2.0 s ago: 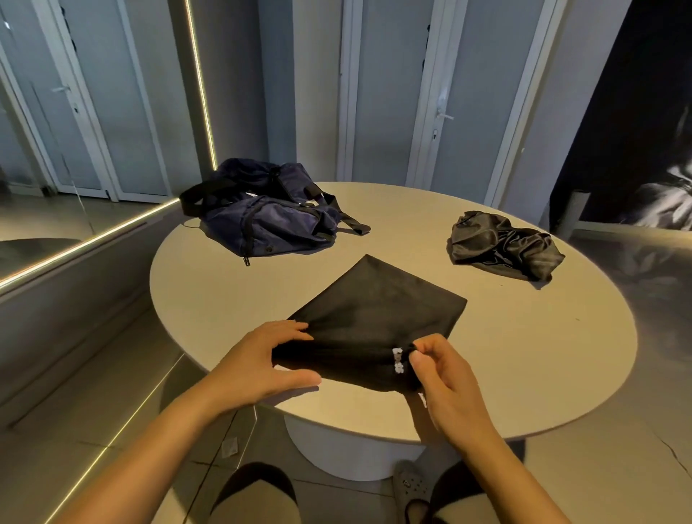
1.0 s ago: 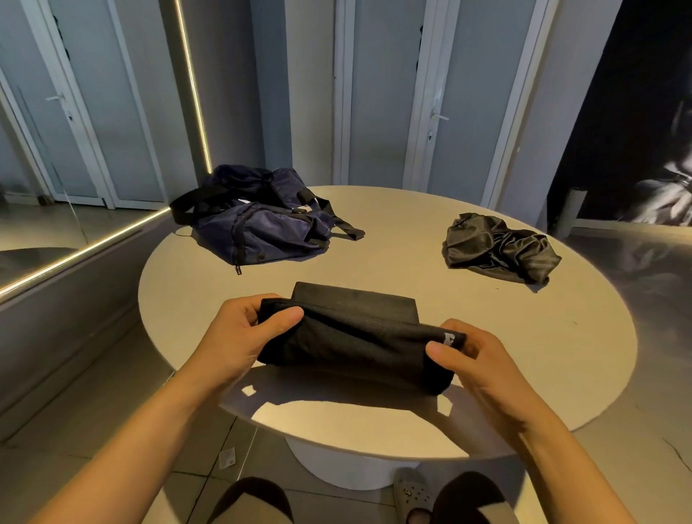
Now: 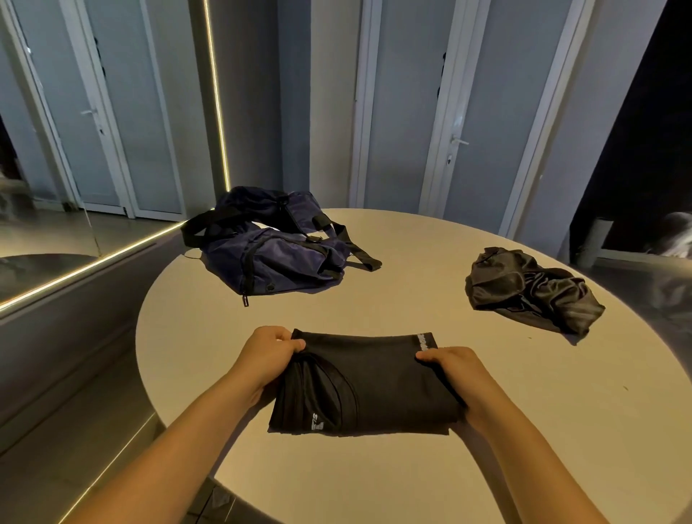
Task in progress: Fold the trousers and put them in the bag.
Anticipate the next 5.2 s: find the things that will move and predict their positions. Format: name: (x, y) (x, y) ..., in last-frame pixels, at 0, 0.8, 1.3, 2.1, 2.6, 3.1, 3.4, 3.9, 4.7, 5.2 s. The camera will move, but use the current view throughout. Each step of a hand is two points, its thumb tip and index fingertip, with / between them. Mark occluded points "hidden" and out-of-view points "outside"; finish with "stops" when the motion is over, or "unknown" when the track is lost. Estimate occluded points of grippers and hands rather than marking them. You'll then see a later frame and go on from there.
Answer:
black T-shirt with white logo: (365, 385) (380, 382) (380, 381) (366, 396) (353, 403) (352, 406) (354, 412) (359, 404) (405, 386) (396, 304)
left hand: (301, 343)/(296, 357) (373, 350)/(375, 330) (372, 359)/(366, 332) (342, 355)/(330, 334) (326, 365)/(291, 344) (334, 359)/(306, 349) (335, 367)/(318, 357) (344, 347)/(344, 330) (334, 298)/(356, 323) (364, 235)/(363, 247)
right hand: (417, 355)/(415, 365) (422, 355)/(417, 363) (435, 366)/(447, 359) (390, 377)/(402, 346) (394, 389)/(409, 354) (395, 394)/(410, 361) (396, 396)/(410, 360) (397, 383)/(409, 351) (408, 312)/(401, 318) (426, 251)/(413, 262)

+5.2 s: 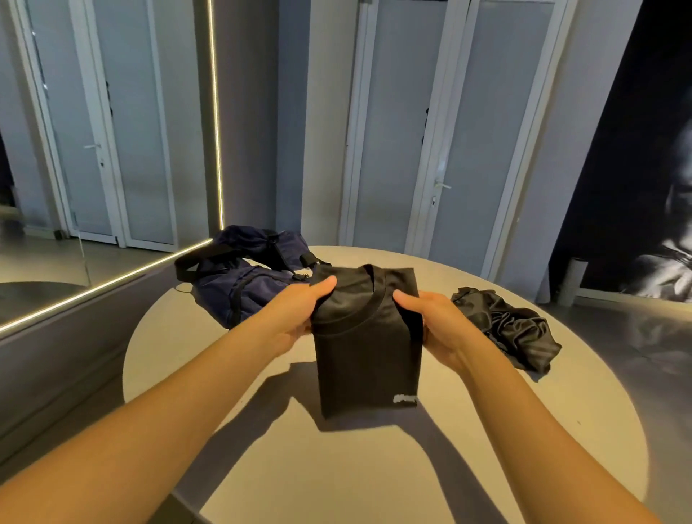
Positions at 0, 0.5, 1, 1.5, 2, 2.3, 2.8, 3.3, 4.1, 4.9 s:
black T-shirt with white logo: (368, 340) (369, 408) (355, 420) (358, 411) (384, 424) (378, 423) (354, 406) (366, 383) (342, 370) (353, 330)
navy duffel bag: (251, 277) (251, 277) (251, 277) (251, 277) (251, 277) (251, 277) (251, 277) (251, 277) (259, 272) (266, 352)
left hand: (340, 278)/(340, 288) (328, 407)/(347, 393) (319, 389)/(331, 389) (316, 365)/(314, 391) (381, 390)/(377, 376) (370, 387)/(373, 387) (338, 380)/(309, 359) (355, 398)/(335, 350) (310, 313)/(306, 276) (305, 447)/(312, 427)
right hand: (393, 294)/(383, 302) (407, 433)/(388, 400) (393, 404)/(378, 402) (398, 376)/(390, 403) (397, 379)/(401, 404) (397, 379)/(410, 384) (373, 403)/(380, 410) (367, 403)/(404, 367) (348, 363)/(375, 326) (360, 321)/(387, 287)

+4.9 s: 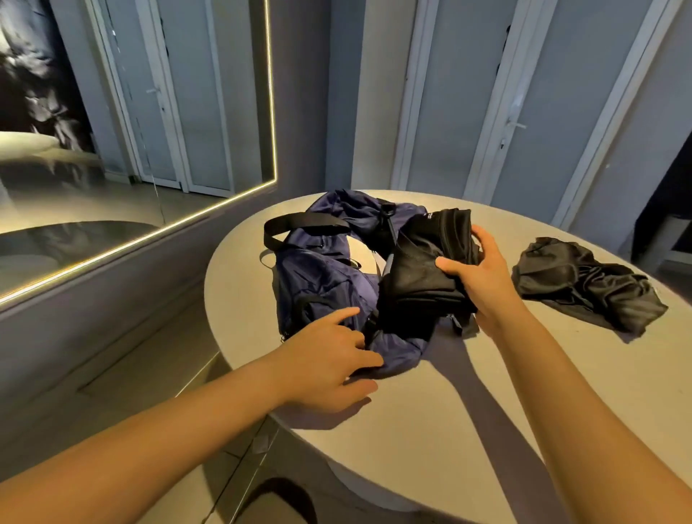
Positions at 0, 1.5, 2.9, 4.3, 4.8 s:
black T-shirt with white logo: (425, 270) (406, 265) (391, 262) (414, 260) (401, 248)
navy duffel bag: (341, 283) (364, 311) (359, 306) (381, 298) (369, 297)
left hand: (377, 376)/(381, 359) (371, 278)/(351, 269) (348, 248)/(342, 255) (405, 274)/(407, 267) (373, 284)/(345, 262)
right hand: (434, 261)/(466, 226) (416, 258)/(430, 239) (408, 250)/(415, 241) (474, 233)/(479, 248) (453, 252)/(462, 266)

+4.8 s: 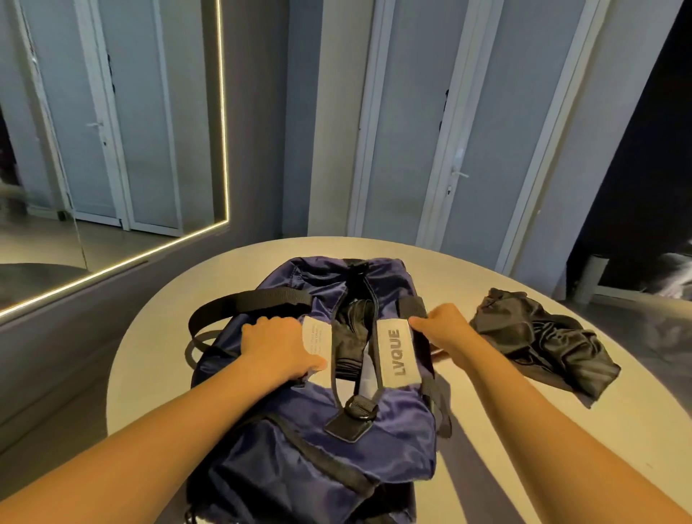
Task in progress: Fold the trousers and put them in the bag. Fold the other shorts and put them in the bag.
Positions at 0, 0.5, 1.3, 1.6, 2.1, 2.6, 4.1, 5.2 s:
navy duffel bag: (316, 389) (317, 387) (318, 400) (321, 379) (317, 334) (344, 395) stops
dark satin shorts with white stripes: (546, 341) (546, 341) (546, 341) (551, 345) (550, 362) (581, 447) outside outside
left hand: (324, 360)/(292, 333) (282, 310)/(283, 323) (445, 471)/(439, 400) (411, 431)/(410, 394) (398, 369)/(390, 351) (493, 460)/(493, 392) (686, 159)/(621, 201) (552, 271)/(560, 294)
right hand: (410, 318)/(421, 335) (413, 301)/(406, 317) (448, 348)/(443, 350) (490, 357)/(497, 334) (486, 378)/(488, 370) (524, 458)/(528, 483) outside outside/(665, 328)

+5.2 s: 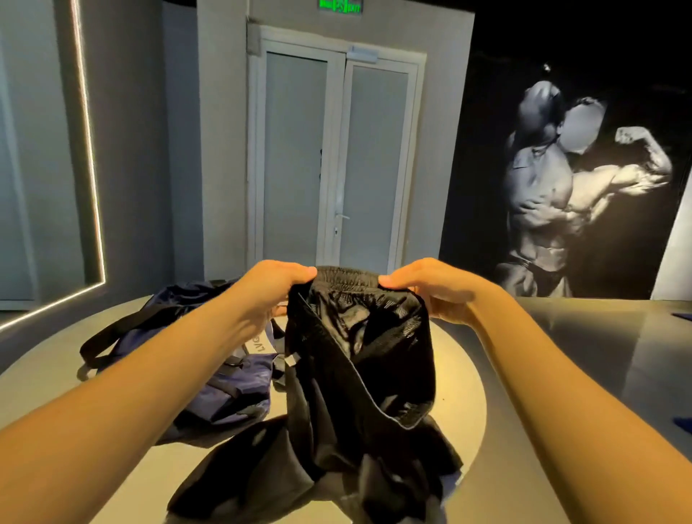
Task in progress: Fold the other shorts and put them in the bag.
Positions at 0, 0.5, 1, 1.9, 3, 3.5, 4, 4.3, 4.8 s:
dark satin shorts with white stripes: (351, 400) (360, 371) (338, 345) (352, 400) (325, 380) (333, 384) (326, 397) (329, 395) (342, 388)
left hand: (318, 274)/(320, 286) (309, 308)/(321, 304) (307, 239)/(315, 267) (307, 293)/(319, 297) (306, 257)/(287, 281) (346, 301)/(336, 290) (312, 274)/(314, 289) (301, 268)/(302, 284) (334, 297)/(328, 296)
right hand: (378, 283)/(378, 296) (409, 228)/(401, 242) (413, 239)/(399, 249) (380, 303)/(378, 313) (370, 254)/(377, 262) (379, 260)/(390, 270) (358, 288)/(375, 311) (371, 305)/(366, 316) (379, 262)/(363, 289)

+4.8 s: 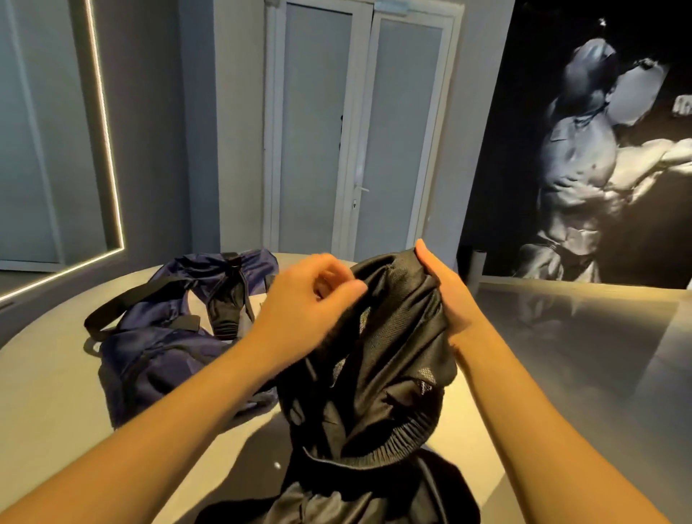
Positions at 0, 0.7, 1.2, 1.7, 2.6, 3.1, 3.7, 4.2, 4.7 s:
dark satin shorts with white stripes: (368, 400) (345, 385) (336, 401) (360, 433) (362, 400) (365, 407) (361, 414) (352, 444) (360, 412)
left hand: (358, 283)/(352, 282) (315, 222)/(312, 240) (310, 244)/(319, 256) (363, 334)/(347, 322) (338, 244)/(337, 259) (347, 220)/(341, 237) (297, 310)/(309, 307) (306, 308)/(311, 311) (332, 335)/(316, 341)
right hand: (415, 243)/(395, 276) (407, 249)/(418, 261) (385, 279)/(375, 292) (378, 307)/(373, 301) (408, 298)/(418, 307) (371, 249)/(369, 272) (405, 292)/(406, 292) (341, 365)/(346, 371) (371, 264)/(365, 274)

